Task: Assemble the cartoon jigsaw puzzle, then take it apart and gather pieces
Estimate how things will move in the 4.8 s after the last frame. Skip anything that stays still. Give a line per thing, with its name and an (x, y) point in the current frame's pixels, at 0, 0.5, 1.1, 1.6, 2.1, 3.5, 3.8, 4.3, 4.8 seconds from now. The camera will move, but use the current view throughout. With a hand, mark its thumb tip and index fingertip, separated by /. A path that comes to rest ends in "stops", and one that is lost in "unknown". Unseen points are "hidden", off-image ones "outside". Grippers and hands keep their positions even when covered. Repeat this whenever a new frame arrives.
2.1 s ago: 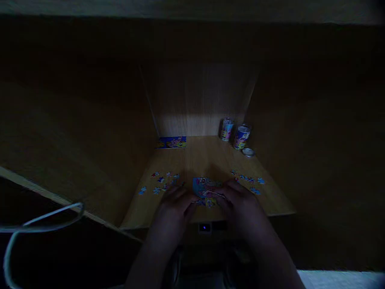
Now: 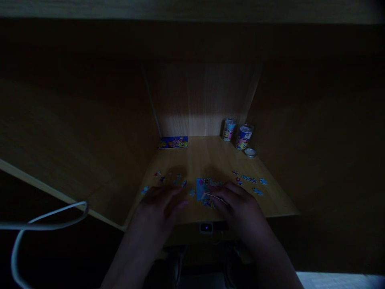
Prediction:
small section of joined puzzle pieces: (212, 196) (208, 200) (204, 200) (203, 208) (206, 219) (197, 208) (197, 209) (195, 217) hidden
left hand: (181, 199)/(182, 192) (189, 197)/(196, 199) (197, 201)/(203, 197) (194, 207)/(201, 215) (196, 218)/(203, 223) (189, 210)/(195, 216) (189, 210)/(196, 211) (184, 211)/(188, 217) (167, 210)/(176, 214)
right hand: (213, 199)/(208, 198) (210, 203)/(206, 205) (209, 204)/(204, 205) (203, 212)/(200, 215) (206, 214)/(205, 216) (202, 212)/(197, 211) (201, 213)/(198, 214) (195, 218)/(193, 223) (192, 215)/(191, 221)

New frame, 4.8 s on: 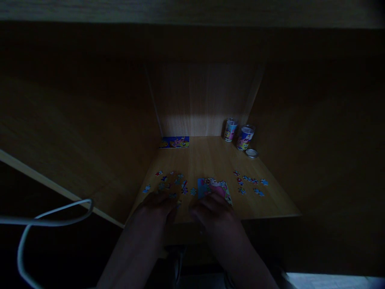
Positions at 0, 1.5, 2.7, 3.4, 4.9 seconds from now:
partly assembled cartoon jigsaw puzzle: (214, 189) (214, 189) (213, 192) (215, 197) (211, 192)
left hand: (169, 209)/(178, 213) (175, 204)/(191, 180) (207, 218)/(211, 201) (207, 213)/(214, 208) (206, 205)/(212, 204)
right hand: (193, 215)/(192, 221) (258, 209)/(245, 188) (222, 194)/(209, 186) (212, 223)/(209, 211) (219, 201)/(212, 200)

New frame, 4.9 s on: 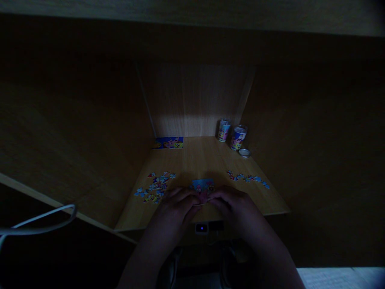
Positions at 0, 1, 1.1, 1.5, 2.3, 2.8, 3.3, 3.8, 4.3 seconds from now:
multicolored puzzle piece: hidden hidden hidden (209, 208) (209, 206) (229, 190) (229, 190) hidden hidden
left hand: (199, 206)/(205, 205) (200, 209)/(210, 200) (200, 208)/(210, 199) (200, 208)/(210, 200) (198, 209)/(211, 201) (196, 206)/(211, 195) (187, 194)/(197, 182) (185, 189)/(190, 189) (181, 186)/(185, 188)
right hand: (211, 201)/(204, 201) (210, 211)/(204, 212) (211, 211)/(206, 213) (212, 211)/(207, 215) (213, 209)/(207, 212) (236, 191)/(228, 192) (251, 193)/(241, 194) (233, 190)/(227, 184) (195, 206)/(188, 200)

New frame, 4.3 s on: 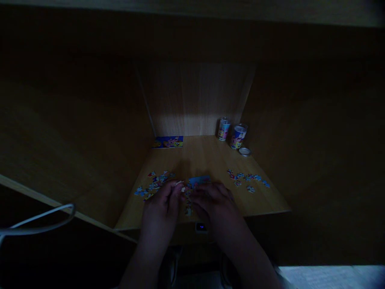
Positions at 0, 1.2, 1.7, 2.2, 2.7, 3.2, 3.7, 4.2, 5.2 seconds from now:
partly assembled cartoon jigsaw puzzle: (198, 185) (198, 185) (198, 185) (198, 185) (198, 185) (202, 189) (198, 189) (200, 189) (202, 194)
pink puzzle piece: hidden (198, 195) (176, 200) (155, 205) (136, 209) stops
left hand: (181, 185)/(185, 187) (197, 200)/(205, 198) (141, 207)/(150, 213) (132, 216)/(145, 216) (176, 225)/(193, 219) (185, 216)/(200, 199) (190, 208)/(197, 195) (203, 209)/(210, 199) (203, 210)/(212, 207)
right hand: (195, 205)/(188, 199) (203, 202)/(197, 200) (270, 197)/(259, 190) (263, 198)/(255, 193) (215, 207)/(202, 206) (217, 216)/(207, 221) (248, 208)/(237, 209) (229, 198)/(220, 186) (211, 211)/(204, 205)

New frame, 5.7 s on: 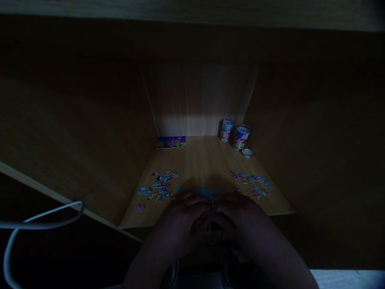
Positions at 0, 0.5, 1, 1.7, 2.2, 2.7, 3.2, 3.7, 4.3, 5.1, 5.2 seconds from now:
partly assembled cartoon jigsaw puzzle: (208, 197) (208, 198) (207, 199) (208, 199) (208, 196) (207, 195) (209, 195) (204, 191) (200, 187) stops
pale patterned puzzle piece: hidden hidden (215, 207) (214, 210) (214, 202) (221, 194) hidden hidden hidden hidden hidden
left hand: (206, 221)/(217, 216) (206, 221)/(214, 211) (207, 223)/(213, 213) (209, 223)/(215, 216) (211, 213)/(215, 212) (211, 212)/(213, 212) (210, 213)/(216, 206) (208, 208)/(213, 201) (212, 215)/(223, 208) (220, 218)/(225, 206) (222, 220)/(226, 205)
right hand: (214, 217)/(211, 220) (233, 191)/(228, 193) (219, 219)/(210, 205) (217, 214)/(213, 218) (220, 204)/(215, 207) (226, 191)/(222, 196) (233, 186)/(229, 187) (217, 196)/(216, 197) (221, 197)/(220, 191) (239, 187)/(237, 188) (243, 188)/(241, 190)

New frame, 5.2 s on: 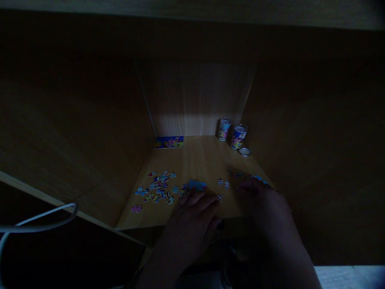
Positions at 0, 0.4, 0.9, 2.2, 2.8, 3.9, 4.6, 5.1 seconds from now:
partly assembled cartoon jigsaw puzzle: (196, 187) (196, 185) (198, 188) (204, 198) (204, 198) (203, 198) (200, 199) (198, 198)
left hand: (220, 219)/(223, 204) (211, 209)/(215, 196) (184, 209)/(201, 203) (204, 221)/(211, 210) (205, 222)/(212, 207) (202, 224)/(206, 203) (188, 223)/(191, 213) (184, 221)/(189, 214)
right hand: (240, 187)/(238, 189) (234, 189)/(230, 190) (212, 195)/(205, 194) (215, 200)/(211, 190) (215, 193)/(212, 195) (220, 192)/(211, 197) (223, 192)/(214, 188) (196, 223)/(196, 217)

